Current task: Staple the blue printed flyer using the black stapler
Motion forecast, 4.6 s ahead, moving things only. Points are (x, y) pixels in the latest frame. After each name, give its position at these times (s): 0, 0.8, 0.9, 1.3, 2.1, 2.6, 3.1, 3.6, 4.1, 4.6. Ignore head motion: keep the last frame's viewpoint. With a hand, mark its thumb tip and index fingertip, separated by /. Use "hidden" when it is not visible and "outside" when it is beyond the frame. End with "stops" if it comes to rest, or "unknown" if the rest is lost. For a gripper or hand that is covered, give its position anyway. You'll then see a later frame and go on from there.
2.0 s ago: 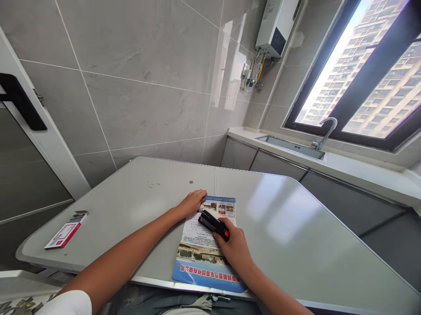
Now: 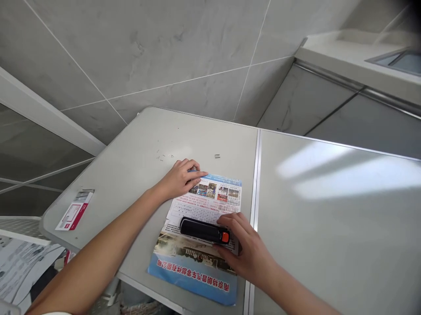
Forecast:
blue printed flyer: (199, 233) (202, 229) (202, 229) (203, 227) (204, 227) (235, 240) (249, 242) (256, 242) stops
black stapler: (205, 231) (205, 231) (205, 231) (205, 227) (205, 233) (238, 249) (253, 248) (259, 245) (263, 236) (261, 236)
left hand: (199, 179)/(207, 175) (197, 175)/(200, 176) (197, 175)/(200, 176) (194, 172)/(198, 175) (196, 172)/(197, 173) (216, 180)/(218, 181) (231, 189)/(239, 187) (227, 210)/(245, 210) (234, 231)/(239, 216) (235, 232)/(233, 220)
right hand: (220, 243)/(216, 227) (215, 241)/(211, 227) (215, 241)/(211, 227) (217, 237)/(217, 223) (224, 247)/(219, 235) (259, 264)/(254, 252) (279, 267)/(272, 249) (269, 253)/(264, 241) (273, 251)/(276, 229) (297, 253)/(295, 261)

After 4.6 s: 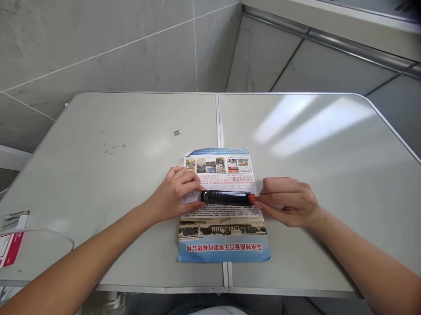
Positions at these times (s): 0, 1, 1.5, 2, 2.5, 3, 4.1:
black stapler: (228, 198) (228, 198) (236, 199) (240, 201) (233, 206) (231, 212) (234, 212)
small strip of staples: hidden hidden hidden (187, 191) (192, 177) (188, 178) (213, 245)
left hand: (205, 203)/(202, 193) (205, 203)/(201, 194) (198, 207)/(196, 170) (190, 176)/(210, 183) (187, 167)/(190, 170) (190, 182)/(201, 182) (208, 252)/(201, 259)
right hand: (257, 202)/(257, 210) (250, 203)/(247, 199) (252, 208)/(240, 200) (249, 219)/(237, 226) (241, 209)/(234, 201) (241, 222)/(235, 212) (229, 253)/(235, 262)

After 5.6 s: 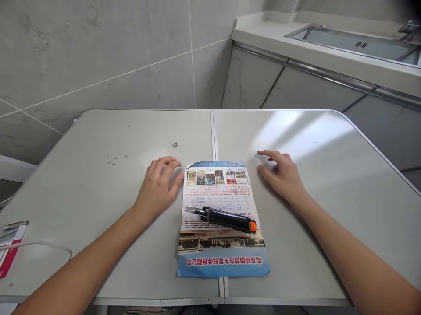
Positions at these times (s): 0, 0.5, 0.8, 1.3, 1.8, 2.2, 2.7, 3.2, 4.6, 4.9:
black stapler: (229, 220) (229, 220) (229, 220) (229, 220) (229, 220) (228, 220) (233, 207) (233, 205) (234, 222) (231, 225)
left hand: (181, 175)/(182, 168) (176, 170)/(176, 162) (171, 159)/(172, 151) (171, 164)/(174, 166) (178, 170)/(184, 169) (187, 180)/(194, 176) (194, 198)/(202, 197) (203, 201)/(206, 198) (213, 220)/(211, 219) (215, 217)/(218, 218)
right hand: (262, 166)/(258, 154) (256, 167)/(252, 154) (257, 167)/(253, 155) (257, 167)/(253, 156) (253, 186)/(246, 181) (228, 239)/(226, 215) (240, 214)/(230, 197) (239, 212)/(231, 195) (245, 230)/(230, 216) (241, 230)/(225, 218)

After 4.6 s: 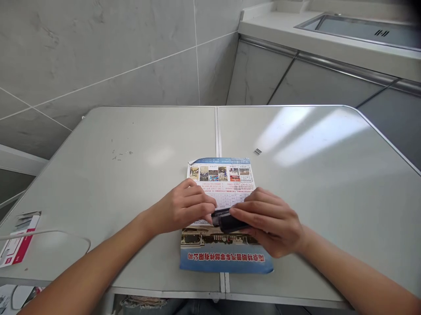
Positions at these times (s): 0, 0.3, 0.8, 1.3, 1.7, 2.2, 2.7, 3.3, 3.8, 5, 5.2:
blue printed flyer: (224, 213) (224, 213) (220, 208) (216, 203) stops
black stapler: (236, 219) (233, 222) (277, 164) (271, 176) (267, 182) (264, 176) (264, 175) (264, 176) (263, 177) stops
left hand: (215, 216)/(212, 215) (216, 214)/(219, 214) (213, 215)/(223, 190) (210, 210)/(219, 187) (210, 211)/(219, 188) stops
right hand: (247, 227)/(232, 212) (243, 227)/(227, 214) (275, 166)/(272, 155) (267, 180)/(259, 168) (265, 186)/(255, 174) (267, 178)/(257, 168) (267, 178)/(254, 168) (267, 178)/(255, 168) (267, 179)/(253, 170) (268, 180)/(252, 172) (273, 180)/(251, 172)

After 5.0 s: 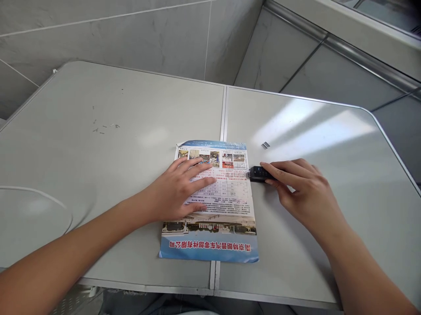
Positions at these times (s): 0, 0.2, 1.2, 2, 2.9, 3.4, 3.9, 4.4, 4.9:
blue printed flyer: (210, 199) (210, 199) (214, 203) (271, 221) (278, 224) (278, 224) (278, 224) (278, 224) (261, 220)
black stapler: (267, 175) (266, 176) (287, 150) (263, 219) (270, 221) (270, 221) (267, 219) (264, 215) (252, 215)
small strip of staples: (266, 145) (266, 145) (266, 145) (266, 145) (266, 145) (266, 145) (228, 134) (186, 122) (181, 129)
left hand: (205, 205)/(216, 182) (205, 205)/(216, 182) (207, 210)/(215, 173) (192, 164)/(194, 167) (194, 168)/(193, 171) (201, 158)/(198, 161) (258, 145)/(267, 147) (189, 121)/(192, 123) (220, 161)/(222, 163)
right hand: (275, 177)/(259, 167) (280, 178)/(257, 166) (290, 164)/(290, 156) (273, 246)/(273, 226) (302, 154)/(309, 165) (316, 216)/(310, 204) (295, 246)/(293, 221) (288, 238)/(280, 217) (276, 233)/(268, 217)

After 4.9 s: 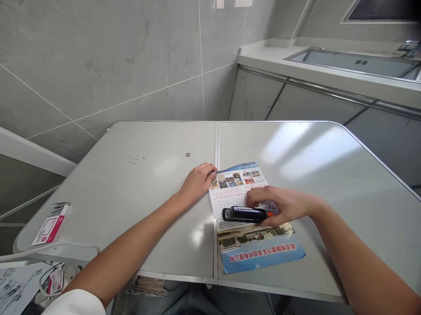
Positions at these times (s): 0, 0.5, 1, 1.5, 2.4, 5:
blue printed flyer: (251, 216) (230, 218) (191, 219) (179, 212) (176, 216) (176, 216)
black stapler: (246, 214) (226, 218) (185, 222) (170, 213) (174, 216) (174, 216)
left hand: (216, 174)/(219, 176) (194, 173)/(198, 175) (163, 172)/(166, 175) (166, 171)/(170, 165) outside outside
right hand: (265, 226)/(258, 214) (233, 227)/(217, 219) (189, 231)/(180, 220) (171, 222)/(165, 210) (171, 246)/(181, 250) (174, 248)/(180, 252)

